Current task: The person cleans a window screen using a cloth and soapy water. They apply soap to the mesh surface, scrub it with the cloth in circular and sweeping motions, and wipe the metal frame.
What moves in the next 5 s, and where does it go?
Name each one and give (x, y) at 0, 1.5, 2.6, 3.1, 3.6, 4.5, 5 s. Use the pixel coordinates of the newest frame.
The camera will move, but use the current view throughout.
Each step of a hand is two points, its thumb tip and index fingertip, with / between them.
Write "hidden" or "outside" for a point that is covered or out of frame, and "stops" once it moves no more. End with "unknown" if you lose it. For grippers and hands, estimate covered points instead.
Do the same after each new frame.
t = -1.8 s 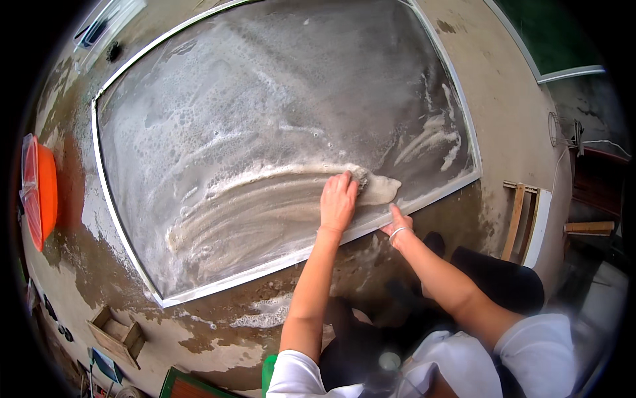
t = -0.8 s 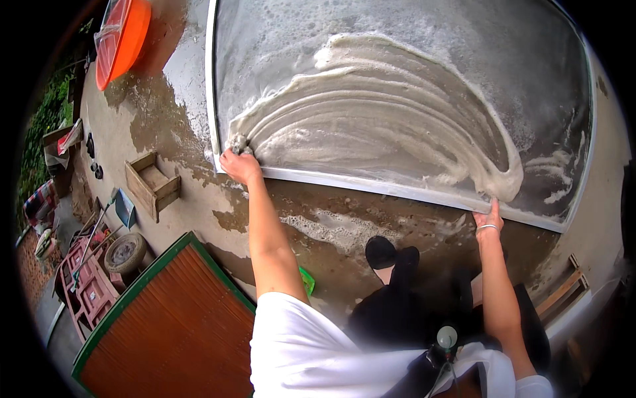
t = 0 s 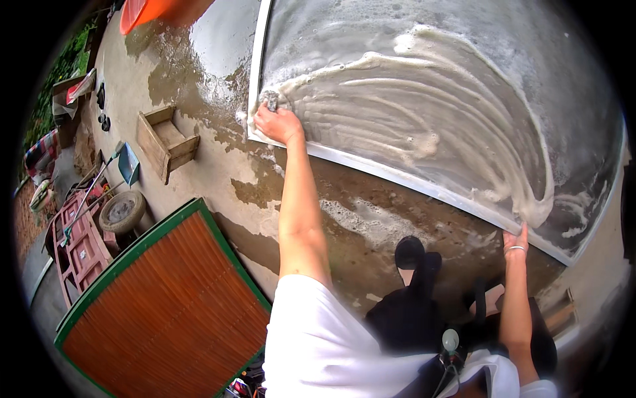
metal-framed mesh window screen: (452, 80) (468, 59) (453, 75) (455, 80) (475, 70) (525, 89) (551, 128)
gray steel wool scrubber: (271, 102) (298, 97) (272, 133) (296, 133) (495, 186) (487, 153) (495, 174)
left hand: (278, 109)/(266, 101) (310, 97)/(296, 86) (279, 139)/(264, 129) (305, 137)/(292, 128) (481, 191)/(494, 181) (481, 154)/(493, 142) (490, 176)/(500, 165)
right hand: (524, 218)/(517, 217) (521, 214)/(511, 214) (524, 216)/(516, 218) (523, 215)/(516, 217) (522, 215)/(511, 218) (583, 226)/(588, 230) (599, 241)/(596, 232)

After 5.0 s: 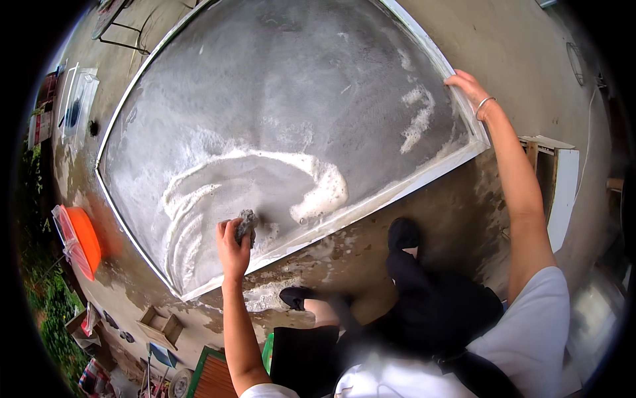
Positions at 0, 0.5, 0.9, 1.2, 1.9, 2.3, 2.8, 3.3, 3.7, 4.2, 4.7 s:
metal-framed mesh window screen: (270, 119) (267, 126) (269, 121) (274, 118) (272, 118) (270, 118) (271, 121) (279, 122) (272, 131) (265, 137) (263, 141)
gray steel wool scrubber: (245, 226) (286, 184) (394, 120) (317, 85) (335, 55) (273, 58) (319, 121) (266, 177) (275, 172) (260, 137) (223, 194)
left hand: (244, 231)/(240, 219) (287, 187)/(277, 177) (390, 135)/(395, 118) (317, 94)/(313, 78) (336, 65)/(332, 52) (289, 61)/(278, 52) (316, 134)/(314, 115) (268, 181)/(258, 169) (280, 175)/(268, 164) (264, 149)/(254, 135) (229, 197)/(211, 195)
right hand: (445, 79)/(442, 75) (428, 101)/(427, 101) (416, 102)/(415, 105) (415, 107)/(417, 109) (416, 111)/(417, 113) (413, 110)/(414, 111) (413, 108)/(413, 110) (413, 74)/(400, 83) (414, 90)/(404, 87) (413, 98)/(408, 96) (403, 84)/(399, 90)

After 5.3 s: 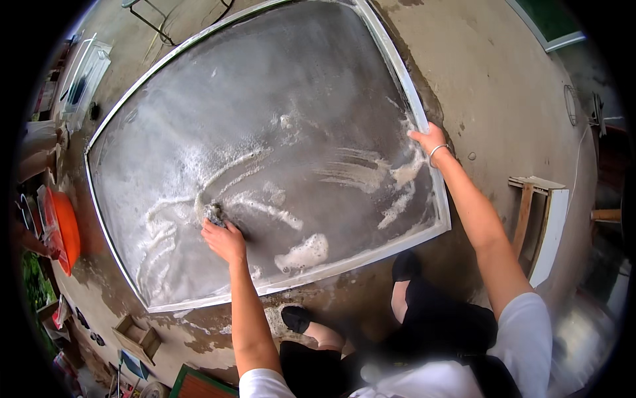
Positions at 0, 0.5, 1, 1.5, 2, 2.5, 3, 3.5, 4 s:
metal-framed mesh window screen: (256, 154) (259, 148) (249, 152) (258, 151) (266, 140) (272, 134) (270, 127) (263, 118) (265, 117)
gray steel wool scrubber: (215, 215) (216, 214) (218, 216) (254, 210) (304, 178) (319, 119) (364, 92) (385, 68) (315, 40)
left hand: (225, 222)/(204, 218) (226, 218)/(206, 216) (226, 217)/(206, 215) (256, 210)/(239, 207) (312, 184)/(293, 173) (319, 133)/(313, 114) (353, 103)/(356, 84) (372, 82)/(377, 63) (309, 53)/(301, 39)
right hand: (407, 132)/(413, 126) (409, 128)/(413, 125) (410, 128)/(413, 123) (412, 128)/(414, 122) (422, 127)/(423, 120) (429, 131)/(431, 124) stops

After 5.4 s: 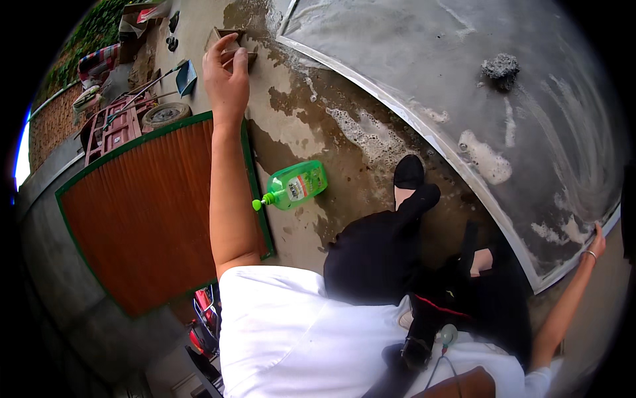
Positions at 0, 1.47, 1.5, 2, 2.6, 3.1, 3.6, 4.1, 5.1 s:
metal-framed mesh window screen: (517, 80) (531, 55) (532, 54) (519, 62) (524, 72) (518, 67) (515, 63) (522, 50) hidden
gray steel wool scrubber: (500, 72) (500, 72) (500, 72) (500, 72) (500, 72) (500, 72) (500, 72) (500, 72) (252, 25)
left hand: (249, 46)/(239, 33) (386, 83)/(383, 79) (386, 80)/(382, 76) (535, 179)/(539, 170) (534, 209)/(537, 193) (533, 209)/(537, 193) (533, 207)/(535, 192) (464, 48)/(448, 14) (257, 12)/(260, 11)
right hand: (597, 220)/(596, 222) (592, 220)/(592, 218) (589, 216)/(589, 215) (552, 189)/(549, 184) (571, 181)/(565, 175) (574, 167)/(573, 163) (580, 163)/(575, 159) unknown

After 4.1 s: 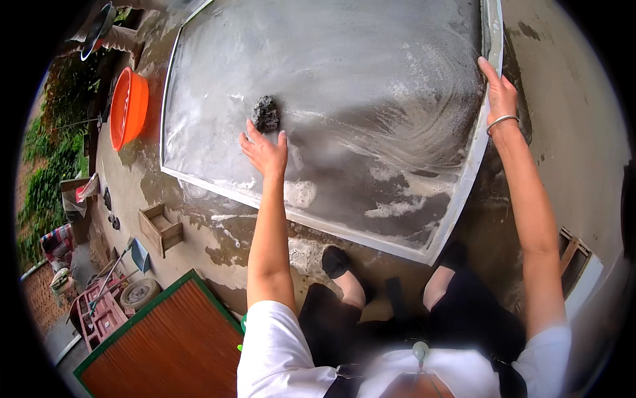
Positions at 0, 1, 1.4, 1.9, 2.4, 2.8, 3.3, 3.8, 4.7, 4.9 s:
metal-framed mesh window screen: (313, 90) outside hidden (310, 115) (320, 121) (332, 119) (331, 129) (337, 130) (336, 129) (343, 126)
gray steel wool scrubber: (265, 113) (145, 209) (110, 220) (151, 245) (213, 242) (218, 208) (416, 175) (352, 161) (439, 176) (384, 149)
left hand: (283, 132)/(250, 118) (138, 206)/(140, 203) (100, 220)/(101, 211) (135, 236)/(136, 228) (205, 229)/(209, 224) (220, 204)/(216, 202) (416, 183)/(404, 168) (354, 169)/(342, 155) (432, 192)/(434, 167) (379, 162)/(376, 140)

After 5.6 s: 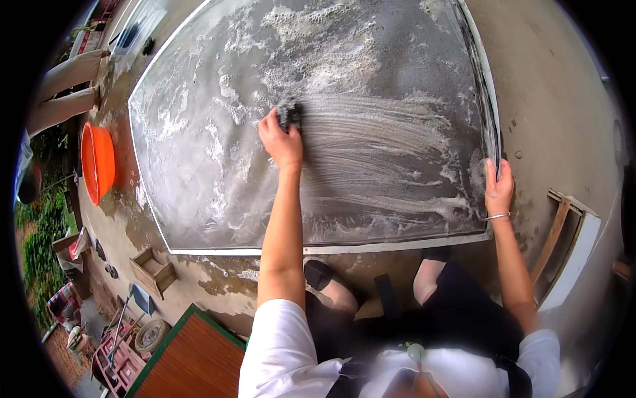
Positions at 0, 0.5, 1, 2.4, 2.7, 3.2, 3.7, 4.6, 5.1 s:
metal-framed mesh window screen: (303, 124) (304, 116) (314, 116) (322, 123) (323, 124) (314, 129) (311, 128) (285, 140) (280, 140)
gray steel wool scrubber: (289, 115) (449, 73) (371, 47) (435, 114) (471, 209) (466, 209) (369, 195) (400, 209) (207, 237)
left hand: (291, 124)/(277, 109) (439, 85)/(434, 64) (362, 52)/(348, 39) (425, 119)/(428, 101) (458, 212)/(469, 199) (447, 211)/(462, 201) (358, 202)/(368, 185) (391, 220)/(403, 207) (213, 237)/(200, 232)
right hand: (488, 158)/(490, 158) (486, 161)/(489, 160) (484, 161)/(488, 159) (469, 150)/(468, 147) (469, 139)/(468, 141) (450, 132)/(450, 137) (443, 124)/(446, 128) (440, 119)/(441, 124) (443, 119)/(443, 121)

